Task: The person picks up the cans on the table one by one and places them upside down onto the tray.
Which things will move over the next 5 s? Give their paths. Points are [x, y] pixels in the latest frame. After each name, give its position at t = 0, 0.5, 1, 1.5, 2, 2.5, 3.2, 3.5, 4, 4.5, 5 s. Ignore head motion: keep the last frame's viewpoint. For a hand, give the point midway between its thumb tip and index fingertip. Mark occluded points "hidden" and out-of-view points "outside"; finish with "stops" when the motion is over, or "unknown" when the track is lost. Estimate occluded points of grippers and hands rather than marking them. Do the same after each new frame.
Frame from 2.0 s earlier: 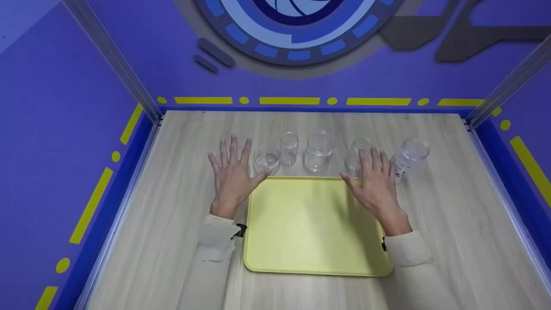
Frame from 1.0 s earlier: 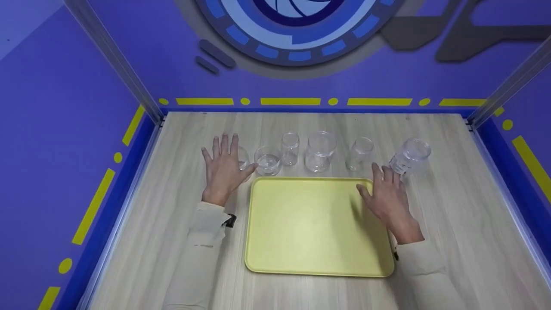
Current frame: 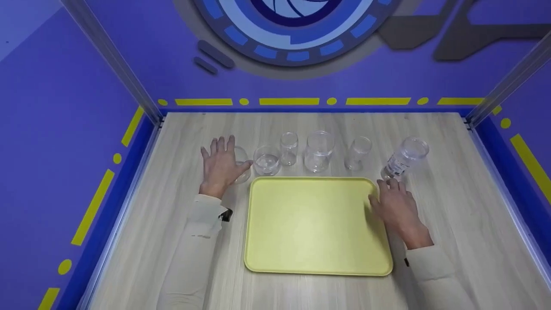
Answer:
right hand: [378, 190] [381, 196] [381, 200] [381, 205] stops

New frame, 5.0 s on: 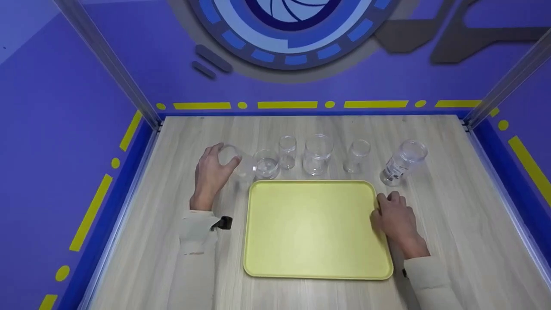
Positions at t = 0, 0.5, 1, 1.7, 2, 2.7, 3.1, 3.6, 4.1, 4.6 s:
wide clear plastic can: [237, 161] [243, 160] [254, 160] [264, 161] [270, 162] [279, 161] [283, 162] [286, 162] stops
left hand: [235, 153] [237, 152] [245, 154] [251, 156] [255, 157] [263, 156] [268, 157] [270, 158] stops
right hand: [380, 209] [380, 208] [380, 209] [381, 208] [381, 207] [381, 208] [380, 208] [381, 209] [380, 197] [369, 185]

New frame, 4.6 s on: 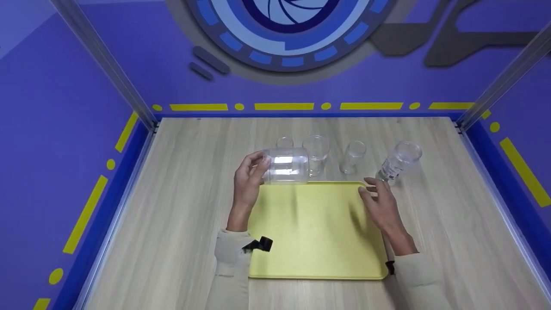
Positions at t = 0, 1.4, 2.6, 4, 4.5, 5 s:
wide clear plastic can: [286, 165] [291, 167] [298, 168] [301, 169] [309, 168] [316, 168]
left hand: [269, 160] [274, 161] [281, 161] [279, 161] [270, 164] [259, 169]
right hand: [365, 186] [332, 169] [319, 168] [320, 168] [329, 168] [337, 167]

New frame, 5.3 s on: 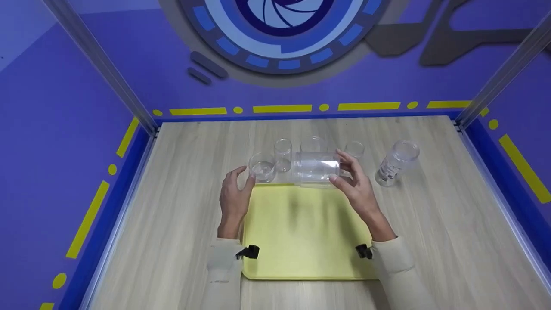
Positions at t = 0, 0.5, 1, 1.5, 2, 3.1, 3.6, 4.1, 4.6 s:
wide clear plastic can: [317, 168] [322, 168] [327, 167] [332, 166] [336, 166] [342, 167] [346, 170] [349, 174] [351, 179]
left hand: [253, 174] [251, 185] [248, 187] [248, 192] [248, 194] [250, 196] stops
right hand: [337, 167] [343, 168] [347, 167] [350, 165] [350, 164] [350, 165] [352, 168] [354, 172] [355, 173]

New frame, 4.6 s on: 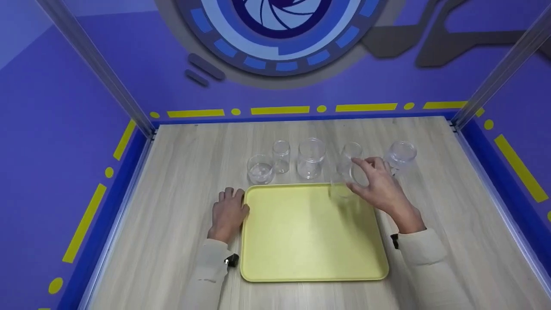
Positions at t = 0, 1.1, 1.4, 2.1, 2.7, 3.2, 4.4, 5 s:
wide clear plastic can: [350, 180] [351, 186] [350, 188] [348, 187] [348, 188] [349, 189] [353, 196] [354, 195]
right hand: [353, 174] [350, 181] [349, 183] [346, 184] [345, 187] [346, 188] [347, 192] [351, 182]

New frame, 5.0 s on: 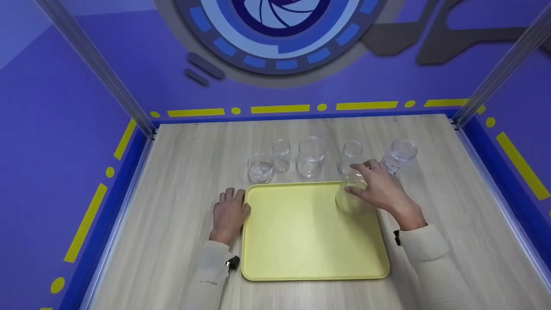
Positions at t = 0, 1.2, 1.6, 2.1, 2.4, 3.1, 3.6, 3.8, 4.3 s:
right hand: [351, 181] [381, 152] [389, 148] [392, 148] [393, 148] [394, 148] [398, 147] stops

